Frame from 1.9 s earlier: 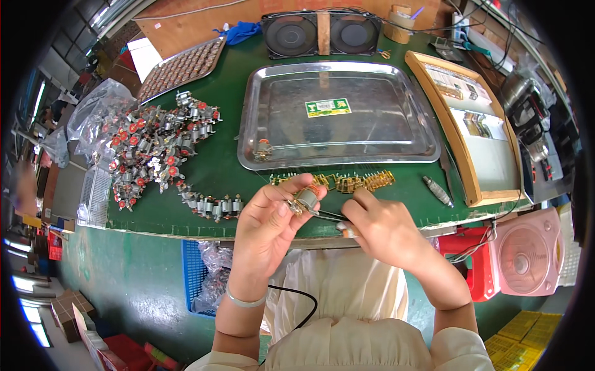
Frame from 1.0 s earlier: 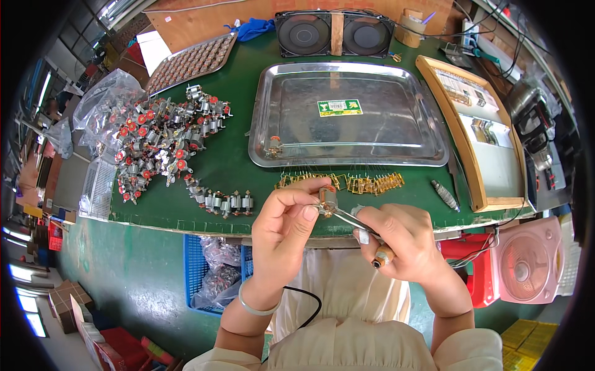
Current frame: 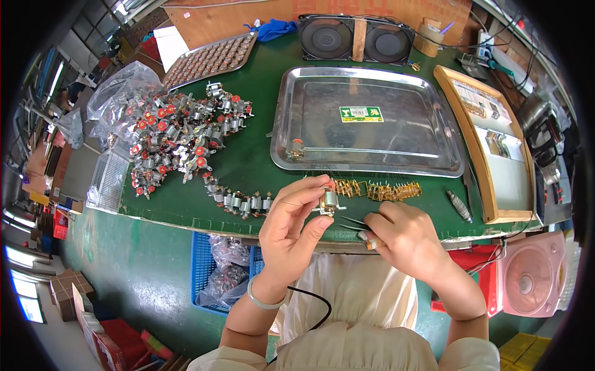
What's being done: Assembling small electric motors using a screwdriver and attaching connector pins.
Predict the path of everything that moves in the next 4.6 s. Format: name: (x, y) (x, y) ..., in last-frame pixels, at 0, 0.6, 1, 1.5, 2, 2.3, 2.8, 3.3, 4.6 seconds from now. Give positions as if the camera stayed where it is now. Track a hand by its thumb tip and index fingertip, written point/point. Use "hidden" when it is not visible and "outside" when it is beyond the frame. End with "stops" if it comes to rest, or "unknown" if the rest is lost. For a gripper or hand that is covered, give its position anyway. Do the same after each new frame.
small silver motor with red cap and brass frame: (329, 200) (294, 126) (296, 132) stops
small silver motor with red cap: (268, 203) (268, 203) (268, 203) (266, 197) (285, 185) (297, 195) (326, 196) (368, 207) (398, 201)
orange-handled screwdriver: (372, 244) (299, 130) (302, 131) (324, 121) (314, 196) (346, 190) (375, 213) (388, 234) (450, 202)
left hand: (331, 220)/(320, 191) (244, 207)/(225, 182) (262, 221)/(258, 187) (270, 211)/(268, 182) (290, 207)/(281, 176) (308, 213)/(299, 177) (326, 208)/(308, 175) (356, 212)/(362, 197) (385, 206)/(384, 193)
right hand: (376, 233)/(372, 220) (307, 133)/(310, 125) (316, 130)/(314, 128) (324, 127)/(324, 120) (292, 207)/(299, 182) (311, 203)/(309, 190) (349, 214)/(348, 193) (379, 222)/(388, 210) (429, 212)/(430, 203)

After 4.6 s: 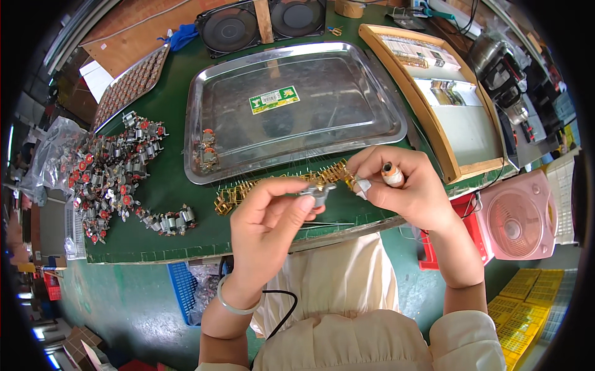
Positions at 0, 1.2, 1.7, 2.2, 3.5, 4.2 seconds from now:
small silver motor with red cap: (318, 193) (301, 209) (223, 248) (219, 231) (208, 257) (196, 237)
orange-handled screwdriver: (392, 175) (358, 193) (324, 245) (295, 247) (283, 252) (272, 244)
brass connector frame with pin: (351, 183) (303, 202) (221, 242) (216, 229) (204, 255) (194, 235)
left hand: (307, 200)/(304, 185) (294, 220)/(286, 201) (222, 254)/(214, 225) (213, 244)/(208, 215) (209, 269)/(190, 244) (200, 254)/(185, 225)
right hand: (368, 192)/(366, 182) (320, 216)/(327, 185) (315, 240)/(305, 234) (294, 259)/(289, 233) (282, 254)/(283, 242) (272, 239)/(275, 245)

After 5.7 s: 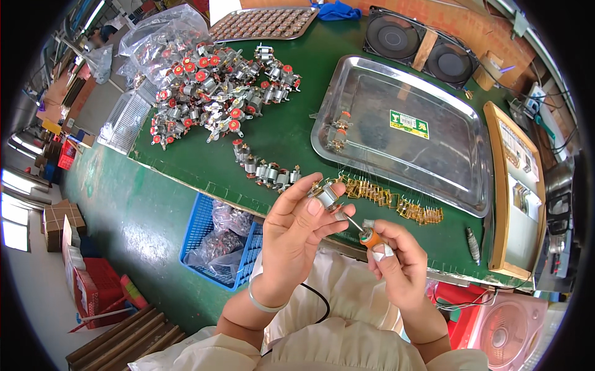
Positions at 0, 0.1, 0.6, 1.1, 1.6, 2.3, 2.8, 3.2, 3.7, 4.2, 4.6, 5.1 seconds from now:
small silver motor with red cap: (326, 197) (326, 197) (329, 195) (332, 196) (333, 200) (336, 206) (350, 213) (355, 222) (366, 226) (363, 225) (361, 224) (359, 219)
orange-handled screwdriver: (374, 242) (372, 242) (370, 240) (378, 239) (379, 238) (523, 349) (527, 343) (438, 261) (410, 238) (409, 233) (407, 230) (411, 227)
brass connector frame with pin: (320, 190) (319, 191) (322, 189) (325, 190) (327, 194) (333, 199) (349, 205) (355, 214) (367, 217) (363, 216) (360, 216) (357, 212)
left hand: (310, 201)/(314, 173) (311, 202)/(315, 173) (315, 202)/(319, 174) (318, 205)/(318, 175) (320, 207)/(319, 176) (326, 204)/(329, 175) (342, 213)/(345, 184) (351, 224)/(354, 197) (360, 232)/(365, 203) (358, 232)/(359, 202) (356, 231)/(358, 201) (355, 228)/(355, 197)
right hand: (375, 253)/(373, 225) (375, 254)/(372, 226) (382, 239)/(361, 228) (377, 243)/(377, 217) (372, 243)/(382, 222) (518, 346)/(508, 364) (520, 355)/(526, 345) (408, 268)/(439, 224) (381, 231)/(383, 218) (381, 227)/(380, 214) (381, 225)/(379, 210) (393, 241)/(406, 208)

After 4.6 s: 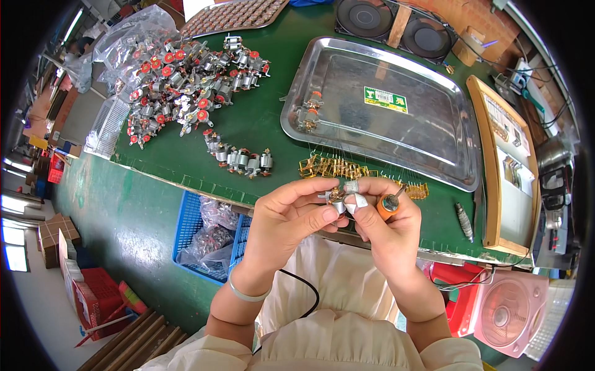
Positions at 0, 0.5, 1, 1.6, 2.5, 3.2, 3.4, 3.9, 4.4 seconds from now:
small silver motor with red cap: (337, 203) (336, 198) (337, 198) (325, 199) (324, 198) (325, 198) (328, 198) (325, 198) (326, 204)
orange-handled screwdriver: (388, 206) (392, 204) (388, 210) (394, 193) (352, 162) (349, 154) (351, 159) (357, 170) (388, 205)
brass connector frame with pin: (337, 195) (333, 191) (335, 189) (325, 197) stops
left hand: (333, 211)/(334, 180) (331, 208)/(330, 176) (331, 202)/(332, 175) (322, 208)/(325, 184) (320, 208)/(324, 186) (324, 207)/(324, 184) (325, 206)/(326, 184) (324, 208)/(325, 185) (306, 191)/(322, 178)
right hand: (358, 203)/(355, 187) (374, 220)/(386, 184) (391, 226)/(395, 190) (390, 207)/(416, 141) (362, 174)/(360, 119) (357, 160)/(351, 113) (360, 159)/(356, 104) (343, 147)/(375, 160) (352, 201)/(345, 187)

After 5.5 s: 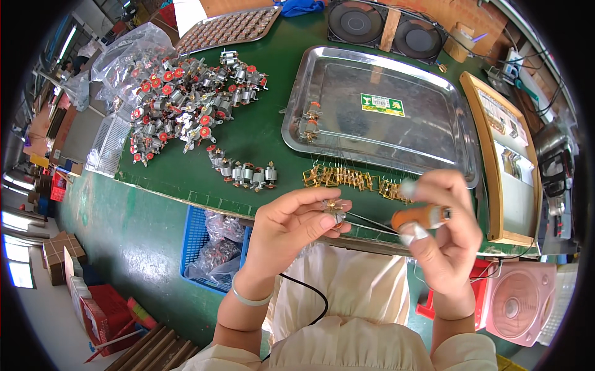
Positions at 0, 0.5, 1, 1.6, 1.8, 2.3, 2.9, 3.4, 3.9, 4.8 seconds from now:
small silver motor with red cap: (335, 212) (334, 215) (337, 218) (347, 221) (343, 222) (324, 194) (394, 206) (433, 248) (393, 236) (295, 196)
orange-handled screwdriver: (416, 219) (400, 195) (380, 186) (399, 199) (394, 196) (395, 209) (429, 215) (461, 241) (434, 257) (339, 219)
brass connector frame with pin: (333, 206) (334, 213) (336, 216) (345, 220) (339, 212) (321, 188) (389, 199) (429, 244) (386, 235) (287, 193)
left hand: (328, 214)/(334, 190) (335, 225)/(338, 199) (337, 226)/(340, 205) (341, 229)/(342, 210) (341, 232)/(343, 208) (307, 188)/(325, 177) (379, 195)/(381, 187) (422, 241)/(425, 232) (375, 240)/(377, 230) (274, 203)/(274, 193)
right hand: (414, 229)/(419, 189) (398, 213)/(425, 142) (374, 205)/(394, 145) (349, 207)/(400, 198) (369, 191)/(407, 187) (363, 210)/(354, 201) (410, 218)/(389, 220) (447, 253)/(430, 258) (398, 256)/(396, 236) (303, 217)/(309, 196)

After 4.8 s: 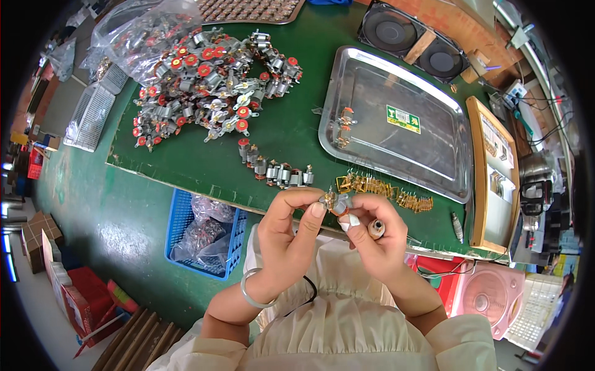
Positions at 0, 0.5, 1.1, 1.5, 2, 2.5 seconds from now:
small silver motor with red cap: (337, 204) (339, 196) (368, 197) (368, 199) (363, 192) (350, 166)
metal tweezers: hidden (384, 228) (393, 222) (389, 221) (372, 225) (385, 217)
orange-handled screwdriver: (376, 228) (404, 231) (415, 243) (414, 236) (389, 243) (384, 188)
brass connector frame with pin: (330, 200) (338, 196) (364, 201) (364, 202) (358, 195) hidden
left hand: (318, 209)/(316, 200) (328, 201)/(327, 193) (356, 208)/(353, 198) (363, 216)/(357, 196) (360, 213)/(351, 189) (349, 202)/(327, 179)
right hand: (342, 223)/(349, 205) (398, 233)/(403, 217) (395, 232)/(401, 212) (391, 234)/(390, 217) (383, 239)/(383, 226) (382, 177)/(378, 160)

